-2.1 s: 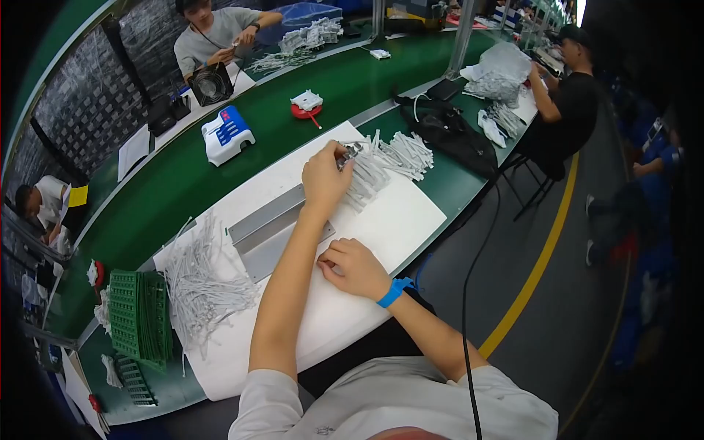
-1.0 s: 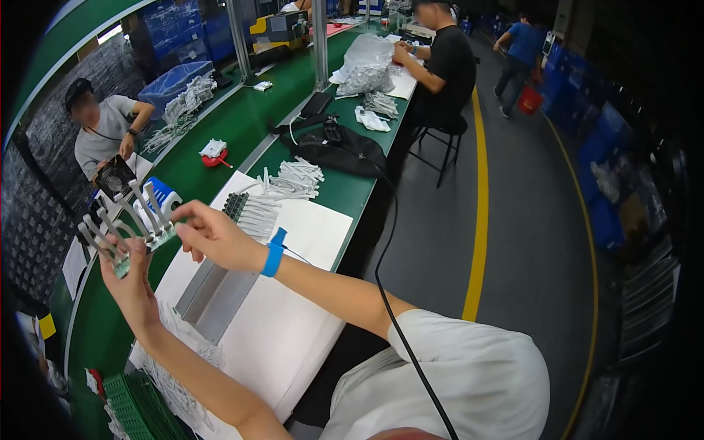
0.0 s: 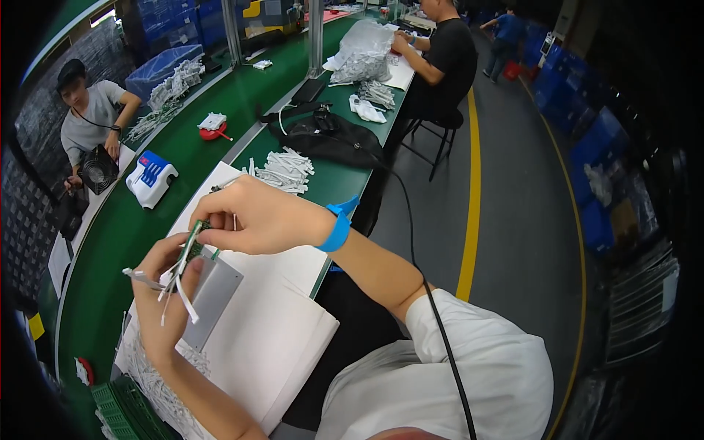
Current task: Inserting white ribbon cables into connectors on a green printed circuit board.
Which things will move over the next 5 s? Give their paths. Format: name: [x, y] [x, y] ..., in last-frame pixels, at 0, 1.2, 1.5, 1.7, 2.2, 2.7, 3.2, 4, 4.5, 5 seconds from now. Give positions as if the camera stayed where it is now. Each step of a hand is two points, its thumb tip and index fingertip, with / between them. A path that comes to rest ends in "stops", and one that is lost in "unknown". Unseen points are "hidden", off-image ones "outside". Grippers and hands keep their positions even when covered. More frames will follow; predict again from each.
green circuit board strip with white ribbon cables: [185, 255] [142, 272] [182, 324] [185, 327] [195, 329] [201, 329] [201, 333] [202, 338] [189, 334] [199, 332]
left hand: [199, 261]/[188, 240] [151, 272]/[145, 261] [191, 326]/[182, 314] [196, 338]/[177, 320] [199, 334]/[187, 322] [210, 334]/[193, 324] [212, 336]/[197, 327] [209, 337]/[196, 330] [197, 335]/[180, 322] [205, 332]/[190, 318]
right hand: [203, 240]/[198, 230] [160, 227]/[151, 221] [200, 306]/[180, 301] [204, 314]/[185, 307] [208, 315]/[188, 313] [215, 318]/[197, 316] [214, 321]/[196, 318] [217, 323]/[198, 322] [209, 304]/[196, 306] [217, 316]/[197, 315]

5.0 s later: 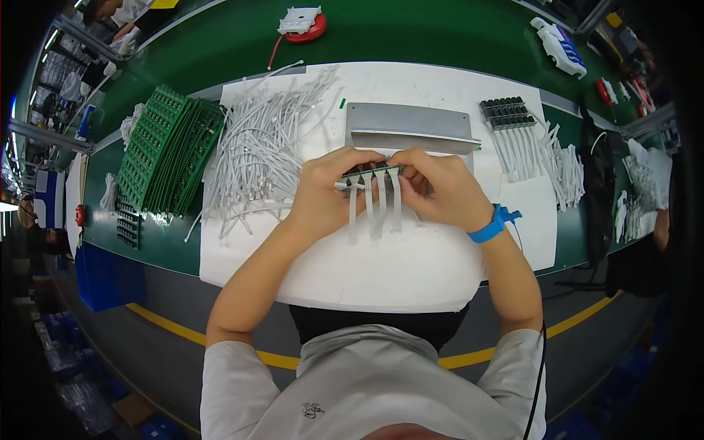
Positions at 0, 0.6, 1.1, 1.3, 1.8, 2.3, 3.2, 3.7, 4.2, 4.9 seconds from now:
green circuit board strip with white ribbon cables: [368, 175] [373, 179] [357, 172] [339, 156] [367, 170] [371, 180] [361, 166] [367, 165] [369, 168] [380, 178]
small circuit board piece with one ribbon cable: hidden hidden [391, 174] [403, 163] hidden hidden hidden hidden hidden hidden
small circuit board piece with one ribbon cable: hidden hidden hidden hidden hidden hidden [390, 177] [408, 166] hidden hidden
left hand: [372, 182]/[381, 156] [380, 194]/[383, 167] [372, 182]/[369, 156] [351, 162]/[354, 141] [367, 184]/[376, 150] [377, 198]/[384, 167] [365, 174]/[368, 151] [368, 178]/[373, 161] [371, 181]/[382, 151] [373, 196]/[393, 156]
right hand: [404, 187]/[391, 164] [397, 194]/[401, 175] [399, 186]/[403, 175] [418, 168]/[409, 158] [399, 185]/[386, 162] [397, 191]/[389, 172] [396, 190]/[392, 174] [426, 176]/[415, 162] [403, 184]/[396, 158] [392, 193]/[394, 173]

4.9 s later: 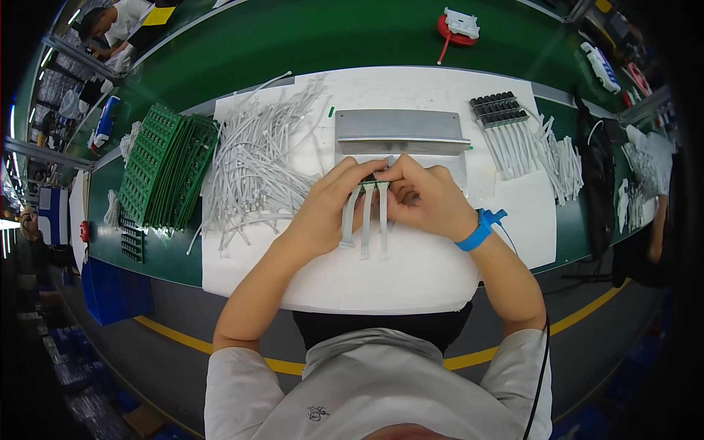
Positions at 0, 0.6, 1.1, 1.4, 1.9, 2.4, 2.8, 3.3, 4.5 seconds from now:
green circuit board strip with white ribbon cables: [372, 184] [337, 164] [347, 167] [368, 175] [362, 173] [440, 149] [434, 153] [426, 148] [369, 152]
small circuit board piece with one ribbon cable: hidden [397, 169] [414, 164] hidden hidden hidden hidden hidden hidden
left hand: [366, 202]/[383, 161] [340, 172]/[344, 139] [352, 183]/[349, 139] [345, 195]/[369, 148] [363, 179]/[364, 126] [429, 167]/[439, 134] [419, 170]/[424, 146] [416, 169]/[421, 142] [364, 166]/[371, 130]
right hand: [385, 198]/[385, 179] [408, 176]/[403, 165] [428, 169]/[419, 157] [412, 183]/[397, 156] [382, 186]/[377, 170] [437, 163]/[444, 148] [430, 168]/[439, 152] [426, 162]/[441, 152] [416, 165]/[409, 147]

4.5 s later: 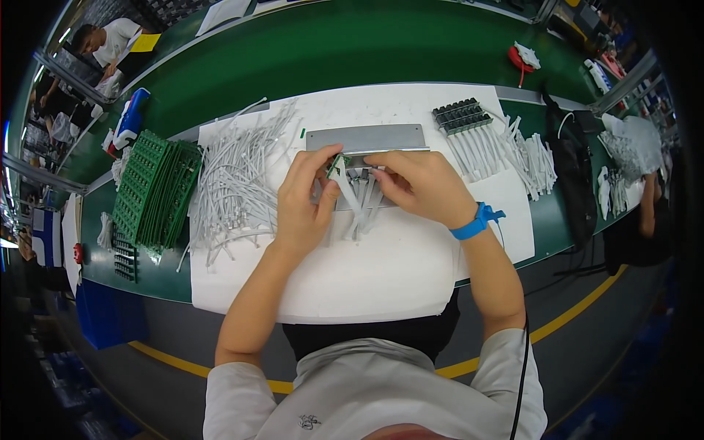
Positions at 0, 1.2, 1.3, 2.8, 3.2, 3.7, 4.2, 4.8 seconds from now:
green circuit board strip with white ribbon cables: [336, 167] [391, 145] [390, 144] hidden [381, 171] [395, 147] [362, 182] [362, 183]
left hand: [332, 180]/[335, 147] [300, 154]/[297, 166] [296, 143]/[294, 155] outside outside [363, 36]/[358, 50] [351, 201]/[358, 172] [356, 197]/[363, 143]
right hand: [381, 176]/[373, 159] [396, 152]/[403, 147] [396, 153]/[402, 148] [388, 172]/[392, 161] [386, 173]/[389, 162] [399, 156]/[402, 139] [368, 189]/[366, 171] [373, 192]/[372, 176]

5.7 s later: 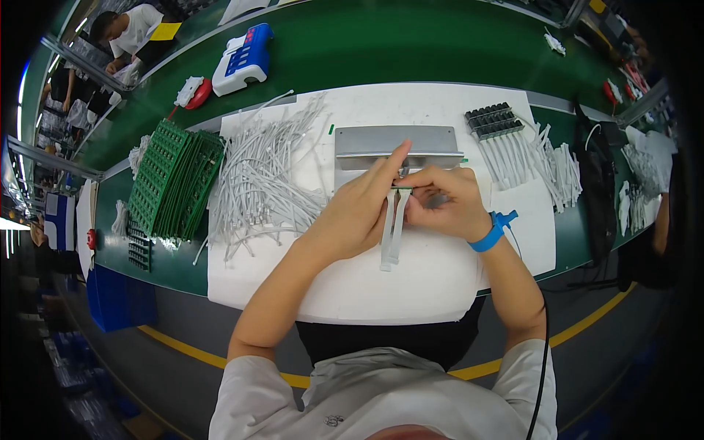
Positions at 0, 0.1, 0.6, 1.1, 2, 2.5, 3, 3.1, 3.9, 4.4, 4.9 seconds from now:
round red and white plastic part: [194, 93] [194, 93] [194, 93] [194, 93] [194, 93] [190, 95] [230, 50] stops
left hand: [387, 208]/[403, 143] [387, 206]/[405, 152] [394, 208]/[387, 192] [391, 210]/[387, 193] [197, 104]/[179, 76] [190, 111]/[186, 103] [178, 116]/[175, 125] [179, 133]/[177, 136] [169, 106]/[169, 112] [396, 197]/[381, 182] [350, 196]/[333, 195]
right hand: [407, 200]/[399, 183] [409, 202]/[398, 183] [406, 208]/[395, 192] [409, 201]/[405, 189] [418, 190]/[410, 187] [437, 196]/[428, 191] [436, 196]/[428, 191] [436, 193]/[428, 190] [430, 186]/[422, 183] [448, 152]/[441, 147] [444, 147]/[438, 141]

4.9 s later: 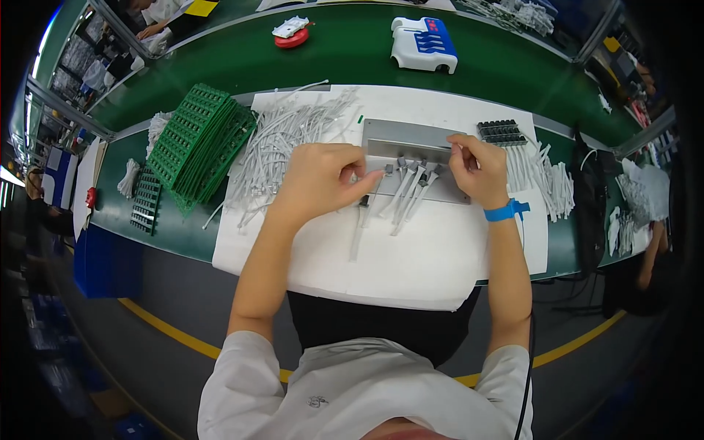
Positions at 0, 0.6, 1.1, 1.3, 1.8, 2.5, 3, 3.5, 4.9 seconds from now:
green circuit board strip with white ribbon cables: [500, 132] [500, 132] [500, 132] [500, 132] [495, 133] [517, 141] [444, 185] [384, 139] [384, 164]
green circuit board strip with white ribbon cables: [505, 141] [505, 141] [505, 141] [505, 141] [505, 141] [505, 141] [505, 141] [488, 150] [501, 144]
left hand: [372, 178]/[355, 176] [371, 194]/[372, 183] [394, 194]/[399, 155] [392, 190]/[392, 160] [409, 195]/[409, 172] [385, 167]/[387, 149] [418, 202]/[420, 174] [374, 155]/[383, 172] [391, 172]/[388, 149]
right hand: [455, 148]/[451, 142] [452, 154]/[450, 149] [415, 193]/[436, 192] [425, 185]/[442, 187] [510, 135]/[526, 139] [546, 129]/[547, 144] [461, 162]/[477, 165] [491, 154]/[502, 162] [423, 170]/[419, 153]

